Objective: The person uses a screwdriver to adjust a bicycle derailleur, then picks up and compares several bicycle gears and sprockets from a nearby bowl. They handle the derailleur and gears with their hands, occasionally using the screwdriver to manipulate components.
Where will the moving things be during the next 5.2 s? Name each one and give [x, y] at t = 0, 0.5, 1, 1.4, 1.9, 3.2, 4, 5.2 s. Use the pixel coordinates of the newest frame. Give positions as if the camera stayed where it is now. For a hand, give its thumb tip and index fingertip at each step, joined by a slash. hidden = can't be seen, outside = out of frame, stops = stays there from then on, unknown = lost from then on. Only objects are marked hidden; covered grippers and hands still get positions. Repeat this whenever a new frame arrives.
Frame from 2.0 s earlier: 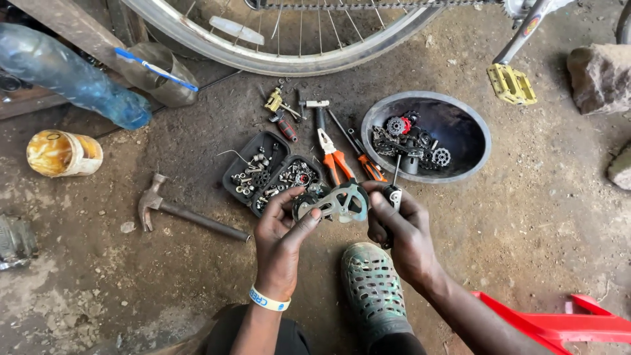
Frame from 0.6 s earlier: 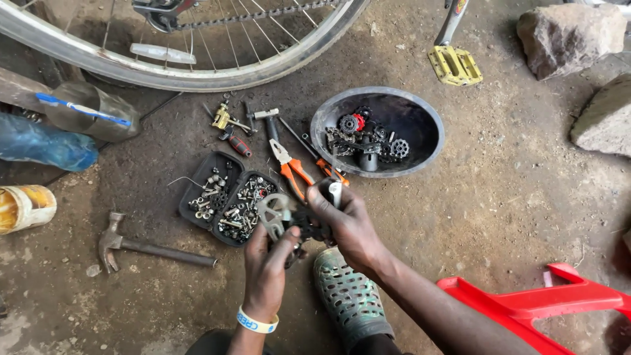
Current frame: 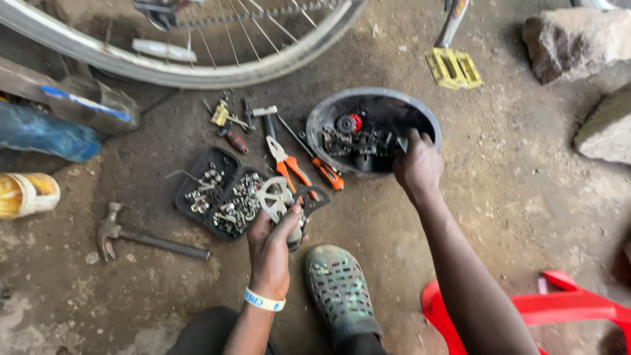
silver and black bicycle derailleur: [292, 207] [292, 219] [270, 218] [273, 225] [287, 232] [294, 224] [289, 224] [288, 227]
folding screwdriver multi-tool: [402, 146] [382, 159] [382, 159] [382, 159] [382, 159] [382, 159] [407, 148] [335, 155]
red pulley gear: [356, 122] [356, 122] [361, 118] [332, 171] [315, 195] [307, 195] [303, 197] [300, 197]
left hand: [297, 209]/[295, 197] [297, 223]/[296, 219] [279, 221]/[275, 212] [295, 219]/[281, 207] [282, 207]/[287, 212] [302, 204]/[299, 201] [300, 206]/[294, 202] [291, 206]/[290, 207]
right hand: [403, 153]/[409, 136] [358, 119]/[371, 126] [366, 122]/[370, 126] [342, 178]/[341, 181] [325, 196]/[327, 194] [319, 180]/[318, 178] [408, 158]/[414, 143] [340, 158]/[338, 153]

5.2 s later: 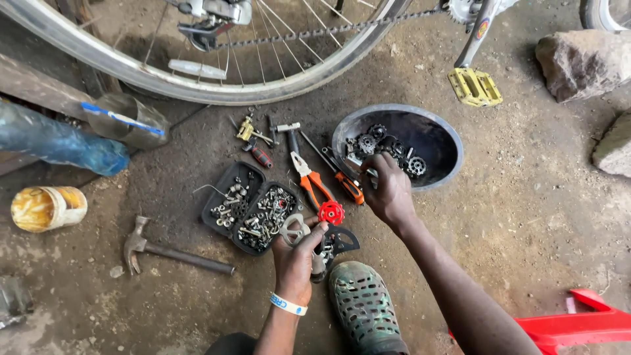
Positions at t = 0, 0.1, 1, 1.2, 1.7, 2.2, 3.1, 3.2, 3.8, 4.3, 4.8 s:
silver and black bicycle derailleur: [319, 243] [319, 241] [317, 240] [317, 240] [319, 240] [321, 242] [325, 224] [326, 226] [328, 230] stops
folding screwdriver multi-tool: [367, 172] [355, 168] [341, 182] [339, 186] [371, 160] [351, 167] stops
red pulley gear: [331, 213] [331, 213] [328, 213] [329, 212] [332, 212] [333, 214] [336, 196] stops
black pulley gear with metal cap: hidden hidden hidden hidden hidden hidden [378, 168] [364, 183] [342, 199] stops
left hand: [323, 222]/[322, 222] [324, 222]/[322, 223] [326, 223]/[320, 219] [327, 223]/[321, 218] [329, 222]/[324, 219] [330, 224]/[324, 220] [332, 210]/[327, 205] [333, 214]/[328, 207] [340, 213]/[335, 205] [342, 213]/[337, 204] [336, 212]/[333, 205]
right hand: [366, 175]/[365, 170] [360, 174]/[360, 172] [344, 190]/[345, 186] [346, 195]/[346, 195] [370, 167]/[373, 165] [408, 154]/[409, 143] [391, 168]/[387, 167] [377, 182]/[372, 180] [355, 195]/[355, 193] stops

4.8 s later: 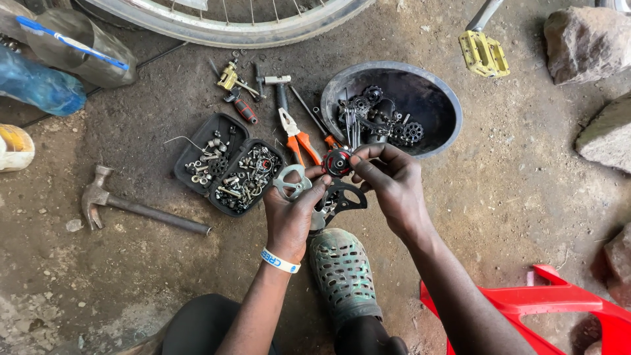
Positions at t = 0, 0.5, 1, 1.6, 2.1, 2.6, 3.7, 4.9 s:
red pulley gear: [333, 161] [332, 161] [338, 165] [329, 167] [334, 170] [334, 172] [327, 167] [317, 161]
black pulley gear with metal cap: [338, 163] [388, 159] hidden hidden hidden hidden hidden hidden
left hand: [330, 176]/[326, 168] [324, 179]/[320, 168] [336, 187]/[326, 149] [335, 188]/[322, 146] [338, 195]/[327, 154] [337, 195]/[328, 154] [331, 189]/[316, 147] [324, 185]/[307, 144]
right hand: [354, 161]/[354, 161] [395, 142]/[392, 130] [349, 161]/[348, 161] [348, 150]/[341, 154] [353, 146]/[333, 147] [362, 147]/[345, 148] [365, 154]/[349, 155] [348, 174]/[330, 178]

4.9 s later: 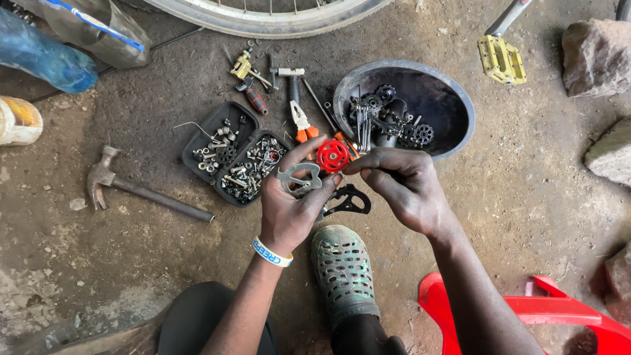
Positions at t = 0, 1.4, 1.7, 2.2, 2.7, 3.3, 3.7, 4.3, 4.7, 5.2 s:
silver and black bicycle derailleur: [320, 191] [314, 189] [314, 190] [321, 194] [325, 196] [313, 188] [294, 181] [225, 164] [226, 162] [220, 157]
red pulley gear: [332, 156] [337, 155] [338, 157] [335, 161] [342, 165] [366, 156] [350, 173] [334, 160] [282, 154] [266, 163]
left hand: [337, 180]/[324, 138] [331, 181]/[327, 139] [334, 185]/[327, 142] [337, 183]/[326, 140] [341, 190]/[333, 148] [315, 178]/[306, 174] [306, 168]/[293, 163] [231, 154]/[212, 146] [230, 156]/[210, 149] [222, 164]/[191, 163]
right hand: [363, 171]/[345, 173] [339, 182]/[326, 181] [342, 180]/[321, 166] [396, 132]/[381, 125] [348, 163]/[348, 169] [371, 156]/[370, 165] [355, 173]/[355, 180] [338, 159]/[342, 163] [286, 158]/[288, 158] [273, 156]/[285, 157]

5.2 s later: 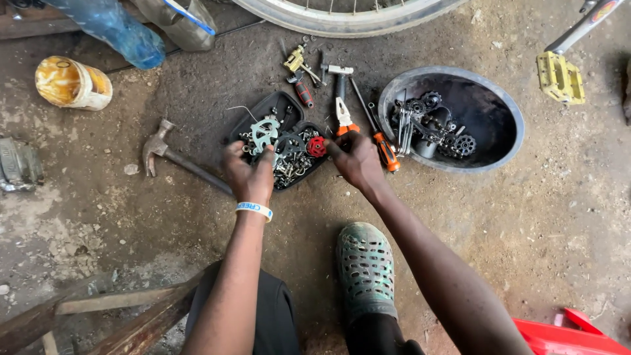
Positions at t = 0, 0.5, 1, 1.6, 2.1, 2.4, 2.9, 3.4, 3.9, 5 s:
black pulley gear with metal cap: hidden [364, 198] [368, 198] [367, 206] [364, 213] [361, 212] [359, 207] [351, 196] [345, 193] [345, 194]
left hand: [270, 149]/[241, 144] [361, 201]/[350, 182] [368, 215]/[362, 177] [371, 223]/[366, 184] [372, 233]/[357, 198] [369, 232]/[355, 195] [366, 225]/[354, 189] [359, 214]/[342, 179] [358, 214]/[337, 177] [351, 212]/[335, 183]
right hand: [318, 147]/[328, 149] [373, 202]/[367, 173] [382, 207]/[383, 182] [379, 212]/[381, 190] [401, 200]/[382, 182] [396, 204]/[369, 194] [399, 202]/[378, 193] [396, 202]/[374, 193] [388, 208]/[368, 200] [371, 224]/[355, 212]

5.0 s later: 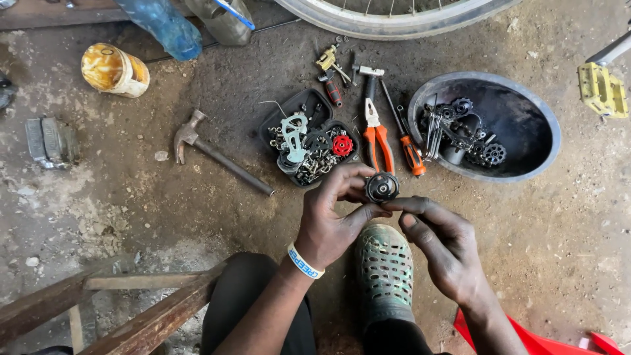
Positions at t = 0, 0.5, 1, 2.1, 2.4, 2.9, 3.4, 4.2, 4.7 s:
black pulley gear with metal cap: [382, 187] [381, 188] [383, 188] [395, 194] [395, 198] [380, 190] [374, 182] [365, 177] [365, 179]
left hand: [385, 206]/[373, 175] [381, 205]/[373, 174] [385, 207]/[375, 176] [389, 203]/[395, 177] [392, 205]/[392, 200] [379, 193]/[377, 191] [373, 187]/[376, 182] [366, 183]/[368, 174] [366, 183]/[369, 176]
right hand: [406, 219]/[388, 206] [391, 225]/[376, 210] [380, 230]/[369, 199] [397, 202]/[401, 204] [401, 205]/[403, 205] [496, 132]/[500, 132] [466, 113]/[475, 111] [522, 140]/[519, 123] [504, 157]/[508, 140]

